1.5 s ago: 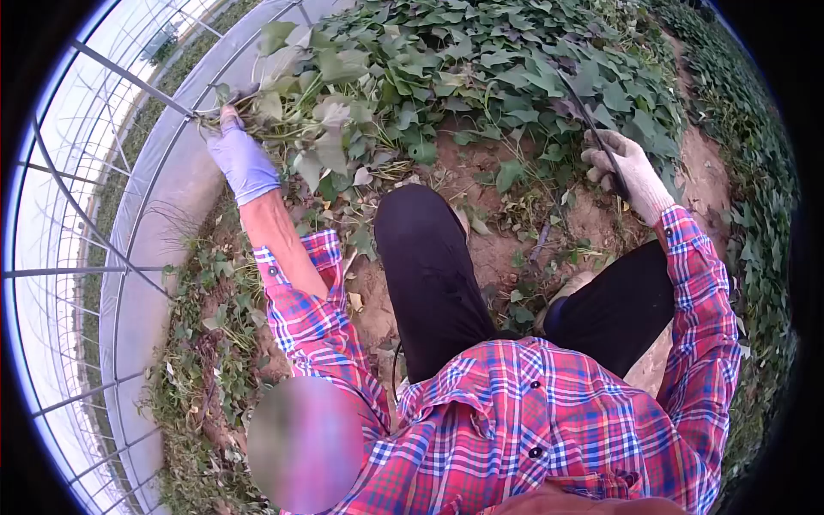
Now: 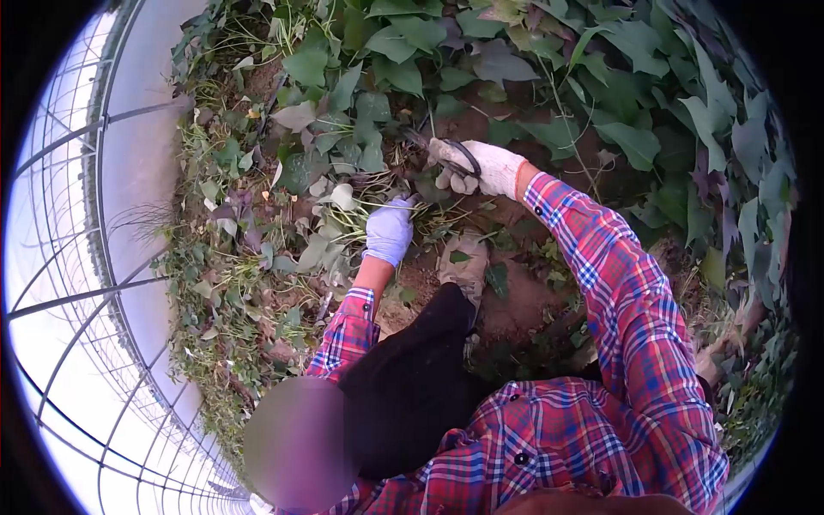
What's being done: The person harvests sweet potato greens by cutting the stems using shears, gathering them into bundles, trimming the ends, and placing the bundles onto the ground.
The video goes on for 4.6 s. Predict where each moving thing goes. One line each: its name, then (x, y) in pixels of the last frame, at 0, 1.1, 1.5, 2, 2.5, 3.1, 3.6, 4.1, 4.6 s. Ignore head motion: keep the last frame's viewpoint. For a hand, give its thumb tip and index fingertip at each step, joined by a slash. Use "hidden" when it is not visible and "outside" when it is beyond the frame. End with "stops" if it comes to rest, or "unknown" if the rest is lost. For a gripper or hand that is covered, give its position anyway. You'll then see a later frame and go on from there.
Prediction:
black metal shears: (438, 153) (479, 185) (513, 150) (507, 159) (416, 177) (440, 144) (433, 141) (430, 148) (478, 138)
bundle of sweet potato greens: (350, 221) (331, 186) (368, 126) (331, 144) (299, 172) (324, 164) (324, 167) (328, 168) (351, 199)
left hand: (403, 213)/(415, 197) (388, 162)/(386, 151) (460, 98)/(463, 90) (351, 139)/(341, 130) (288, 166)/(286, 161) (382, 133)/(372, 127) (386, 133)/(374, 127) (388, 142)/(374, 133) (417, 183)/(404, 168)
right hand: (436, 144)/(437, 169) (474, 196)/(469, 184) (502, 147)/(502, 157) (503, 159)/(495, 168) (404, 177)/(414, 182) (422, 143)/(447, 169) (410, 141)/(439, 168) (418, 153)/(438, 166) (457, 154)/(458, 145)

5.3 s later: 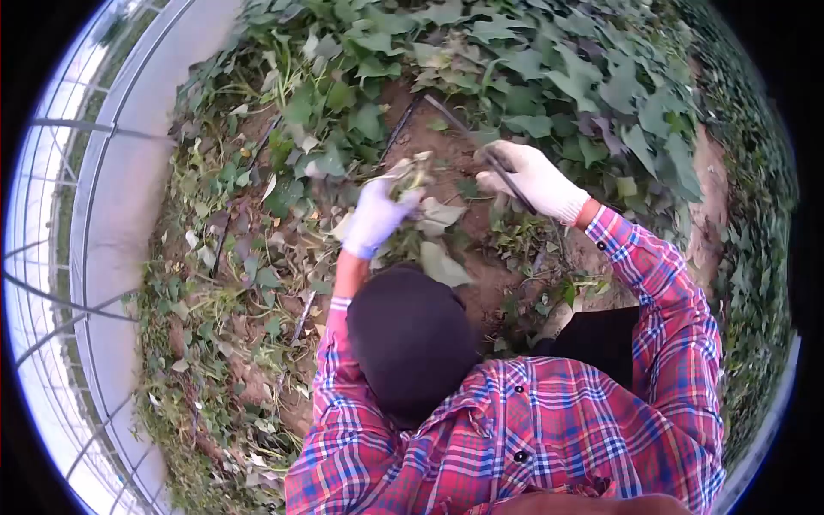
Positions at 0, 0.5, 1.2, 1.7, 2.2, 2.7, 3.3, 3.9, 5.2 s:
black metal shears: (483, 151) (651, 245) (626, 267) (621, 195) (595, 231) (599, 219) (602, 220) (591, 251) (590, 250)
bundle of sweet potato greens: (406, 206) (291, 275) (445, 212) (508, 164) (513, 168) (503, 164) (527, 145) (482, 64) (478, 91)
left hand: (424, 192)/(424, 177) (269, 277)/(277, 266) (484, 209)/(503, 192) (556, 192)/(550, 190) (567, 187)/(561, 178) (571, 192)/(555, 186) (568, 172)/(561, 171) (493, 67)/(474, 59) (506, 129)/(501, 121)
right hand: (483, 180)/(484, 165) (647, 258)/(648, 271) (626, 278)/(622, 287) (617, 193)/(619, 194) (601, 234)/(589, 242) (604, 211)/(592, 226) (606, 213)/(594, 225) (592, 259)/(594, 250) (585, 287)/(583, 285)

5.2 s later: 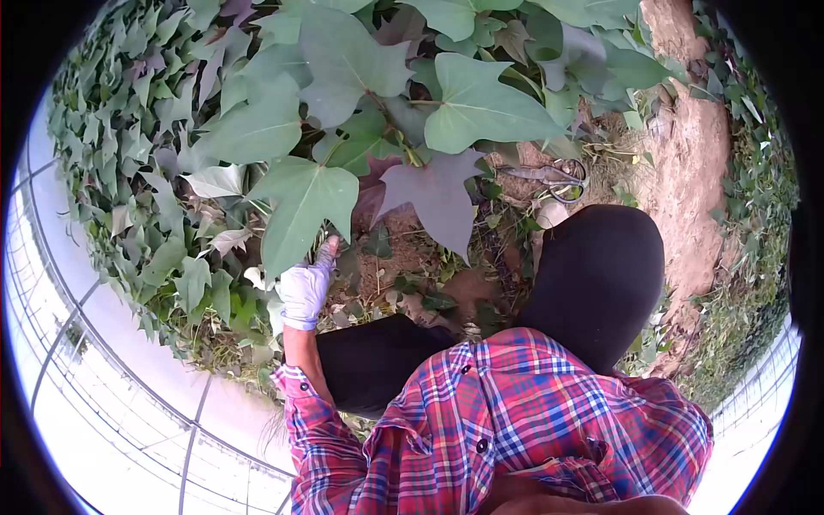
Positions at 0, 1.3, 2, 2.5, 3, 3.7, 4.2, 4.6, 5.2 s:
black metal shears: (538, 175) (538, 175) (545, 180) (535, 169) (503, 86) (502, 146) (523, 129) (524, 160) (479, 68)
bundle of sweet potato greens: (270, 264) (244, 470) (405, 192) (308, 184) (297, 248) (289, 153) (292, 151) (312, 158) (300, 174)
left hand: (327, 238)/(315, 227) (226, 514)/(208, 487) (531, 129)/(521, 112) (356, 184)/(346, 178) (344, 205)/(328, 186) (343, 124)/(336, 98) (313, 139)/(300, 115) (342, 144)/(332, 106) (339, 169)/(336, 173)
right hand: (560, 208)/(558, 198) (700, 193)/(680, 163) (575, 205)/(570, 182) (573, 188)/(563, 167) (521, 118)/(522, 93) (503, 163)/(497, 159) (529, 124)/(514, 132) (516, 160)/(505, 157) (457, 69)/(463, 76)

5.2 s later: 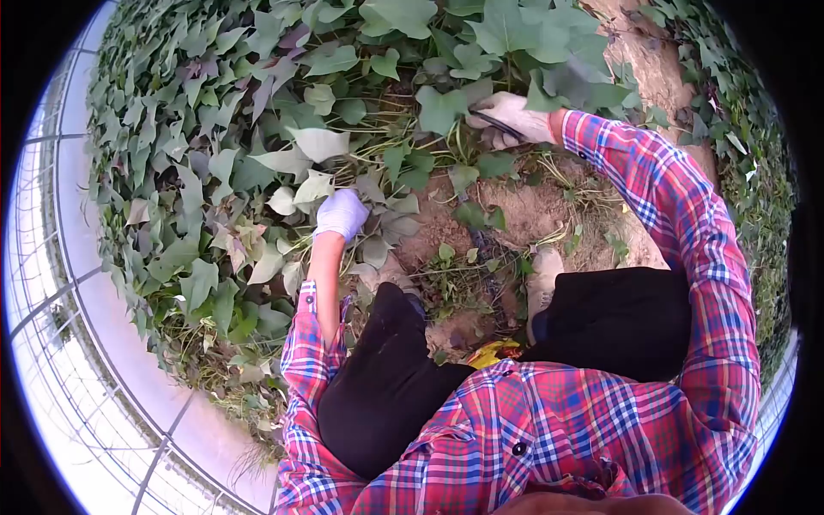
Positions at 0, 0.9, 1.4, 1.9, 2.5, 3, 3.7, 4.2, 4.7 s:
black metal shears: (487, 121) (482, 105) (482, 93) (468, 94) (463, 109) (465, 127) (495, 119) (462, 113) (461, 118)
bundle of sweet potato greens: (322, 200) (341, 154) (341, 153) (342, 152) (341, 157) (341, 157) (364, 171) (352, 149) (372, 151)
left hand: (358, 200)/(354, 205) (425, 116)/(397, 122) (413, 106)/(397, 114) (416, 107)/(396, 111) (418, 110)/(397, 113) (416, 110)/(398, 114) (400, 168)/(394, 158) (399, 121)/(384, 121) (414, 116)/(398, 116)
right hand: (469, 118)/(473, 126) (478, 105)/(477, 124) (465, 91)/(480, 118) (478, 107)/(465, 116) (457, 97)/(455, 132) (504, 94)/(484, 98) (469, 131)/(486, 147) (464, 128)/(473, 140) (480, 123)/(477, 133)

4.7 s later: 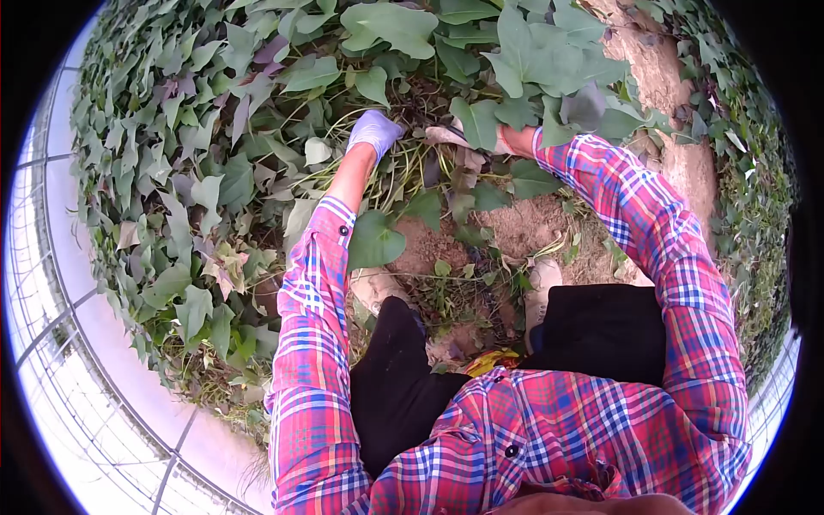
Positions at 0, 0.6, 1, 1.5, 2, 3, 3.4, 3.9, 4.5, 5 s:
black metal shears: (453, 133) (472, 143) (426, 106) (423, 108) (433, 119) (458, 116) (450, 112) (461, 119) (422, 122) (455, 82)
bundle of sweet potato greens: (360, 167) (280, 221) (352, 159) (358, 165) (344, 172) (348, 206) (349, 208) (342, 208) (340, 207) (335, 210)
left hand: (403, 129)/(386, 128) (271, 191)/(271, 189) (367, 111)/(353, 114) (370, 113)/(355, 120) (361, 120)/(349, 127) (390, 184)/(386, 180) (386, 184)/(380, 181) (379, 185)/(375, 180) (373, 186)/(370, 181) (364, 189)/(361, 184)
right hand: (473, 133)/(470, 142) (478, 148)/(474, 149) (408, 103)/(429, 133) (399, 96)/(421, 132) (411, 125)/(446, 146) (445, 128)/(490, 111) (440, 121)/(475, 93) (458, 123)/(481, 110) (431, 114)/(428, 103) (461, 81)/(456, 63)

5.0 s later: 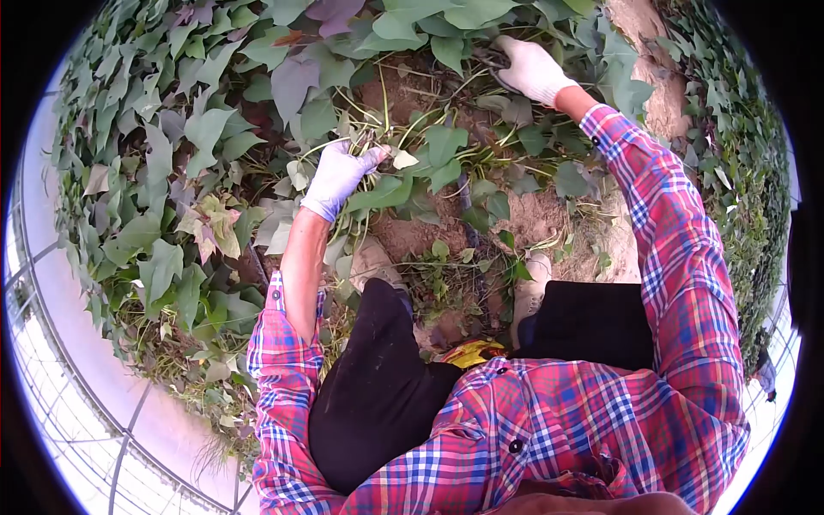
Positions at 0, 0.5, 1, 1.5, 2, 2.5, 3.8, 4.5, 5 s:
black metal shears: (494, 67) (560, 45) (535, 83) (755, 116) hidden hidden hidden hidden hidden
bundle of sweet potato greens: (350, 167) (348, 176) (340, 177) (310, 174) (595, 505) (590, 442) (743, 359) (738, 363) (693, 417)
left hand: (389, 149)/(383, 145) (376, 150)/(370, 143) (373, 154)/(368, 148) (253, 156)/(254, 140) outside/(731, 478) (680, 447)/(686, 394) (782, 359)/(784, 334) (758, 377)/(761, 359) (656, 424)/(665, 428)
right hand: (502, 67)/(499, 49) (564, 68)/(564, 47) (527, 81)/(528, 72) unknown

